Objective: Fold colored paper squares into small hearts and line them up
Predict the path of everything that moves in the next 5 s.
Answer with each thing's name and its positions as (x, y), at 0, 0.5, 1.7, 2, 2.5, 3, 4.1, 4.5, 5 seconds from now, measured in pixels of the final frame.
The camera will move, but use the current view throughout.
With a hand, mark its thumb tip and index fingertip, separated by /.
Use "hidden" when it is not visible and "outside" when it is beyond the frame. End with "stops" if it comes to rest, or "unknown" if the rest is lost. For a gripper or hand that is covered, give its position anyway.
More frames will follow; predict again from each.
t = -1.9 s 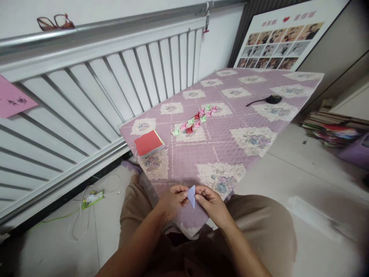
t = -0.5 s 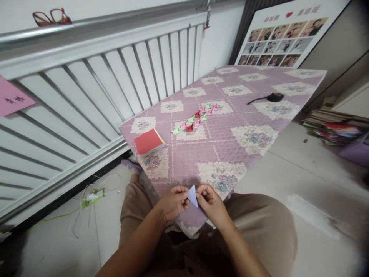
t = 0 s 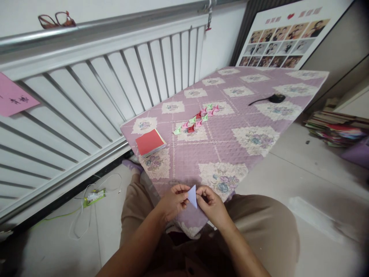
left hand: (191, 193)/(189, 190) (189, 191)/(187, 189) (190, 195)/(190, 188) (192, 196)/(191, 187) (191, 199)/(189, 202) (193, 198)/(192, 202) (189, 195)/(191, 201) stops
right hand: (195, 194)/(197, 197) (195, 198)/(188, 195) (192, 194)/(192, 189) (194, 192)/(194, 193) (196, 189)/(195, 193) (196, 189)/(195, 193) (195, 196)/(193, 197) (195, 200)/(188, 198) (196, 195)/(192, 188)

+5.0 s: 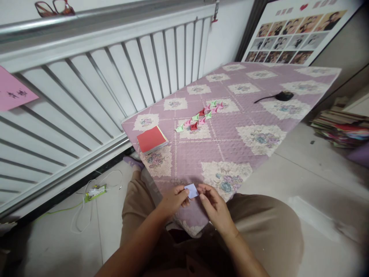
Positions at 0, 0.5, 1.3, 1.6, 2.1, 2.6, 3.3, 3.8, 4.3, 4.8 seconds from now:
lavender folded paper: (191, 191) (194, 191) (192, 194) (190, 198) (188, 198) (188, 199) (188, 200) (188, 201) (190, 206) (192, 201)
left hand: (190, 190)/(192, 198) (190, 193)/(191, 198) (188, 194)/(191, 194) (186, 199)/(188, 200) (184, 202)/(184, 204) (185, 198)/(182, 201) (186, 199)/(180, 199) (185, 205)/(185, 202) (186, 204)/(188, 204) (187, 201)/(187, 204)
right hand: (199, 195)/(194, 187) (194, 194)/(193, 196) (195, 195)/(193, 196) (193, 200)/(191, 200) (191, 202)/(192, 204) (192, 197)/(196, 203) (192, 197)/(196, 199) (192, 202)/(193, 201) (192, 205)/(192, 205) (198, 201)/(197, 204)

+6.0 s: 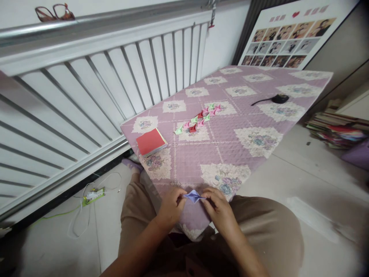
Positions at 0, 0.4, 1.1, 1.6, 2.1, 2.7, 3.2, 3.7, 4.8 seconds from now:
lavender folded paper: (194, 195) (192, 194) (189, 196) (194, 196) (197, 196) (190, 142) (187, 135) stops
left hand: (182, 199)/(186, 195) (184, 198)/(189, 195) (184, 198)/(189, 193) (184, 200)/(189, 192) (186, 197)/(190, 196) (184, 145)/(185, 145) (182, 138)/(182, 138) (182, 138)/(182, 137) (179, 165)/(182, 164)
right hand: (203, 198)/(201, 198) (199, 197)/(196, 192) (195, 195)/(192, 194) (211, 187)/(209, 183) (219, 165)/(217, 167) (220, 162)/(218, 163) stops

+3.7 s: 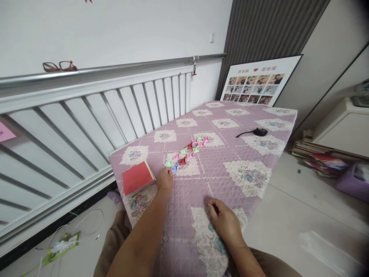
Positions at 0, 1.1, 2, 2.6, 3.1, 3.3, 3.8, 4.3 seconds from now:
red paper square: (137, 177) (137, 177) (135, 174) (140, 179) (178, 234) (180, 236) (185, 236) (184, 236)
left hand: (170, 171)/(170, 171) (164, 208)/(168, 207) (139, 184)/(140, 178) (138, 190)/(143, 183) (174, 255)/(184, 244) (176, 261)/(186, 250) (167, 253)/(171, 232) (167, 245)/(167, 221)
right hand: (210, 204)/(208, 205) (209, 203)/(209, 204) (207, 203)/(208, 202) (208, 203)/(208, 203) (208, 224)/(204, 217) (209, 241)/(200, 229) (201, 250)/(198, 245) (198, 238)/(198, 232)

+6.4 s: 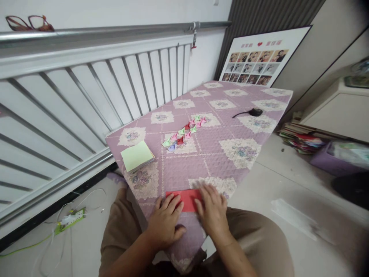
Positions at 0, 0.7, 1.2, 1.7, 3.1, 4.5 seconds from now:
red paper square: (183, 201) (181, 201) (180, 200) (182, 201) (170, 214) (171, 205)
left hand: (184, 227)/(184, 202) (174, 231)/(174, 201) (171, 223)/(171, 199) (170, 211)/(175, 205) (158, 226)/(168, 215) (164, 211)/(161, 211)
right hand: (194, 200)/(194, 188) (184, 219)/(186, 194) (187, 209)/(186, 198) (180, 213)/(178, 205) (181, 219)/(174, 217) (177, 205)/(183, 213)

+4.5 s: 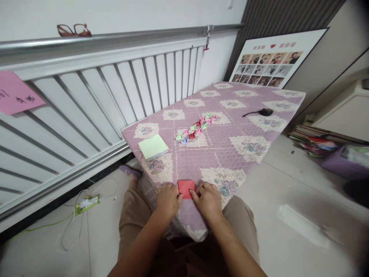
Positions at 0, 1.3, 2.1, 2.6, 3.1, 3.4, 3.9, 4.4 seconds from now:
left hand: (181, 194)/(177, 195) (181, 196)/(182, 182) (181, 197)/(181, 182) (181, 197)/(181, 182) (181, 197)/(180, 182) (181, 197)/(181, 181) (184, 200)/(185, 191) (184, 197)/(185, 193)
right hand: (192, 190)/(198, 196) (194, 204)/(195, 185) (194, 193)/(195, 182) (193, 193)/(195, 182) (193, 193)/(194, 182) (193, 193)/(195, 183) (196, 192)/(195, 182) (196, 199)/(191, 188)

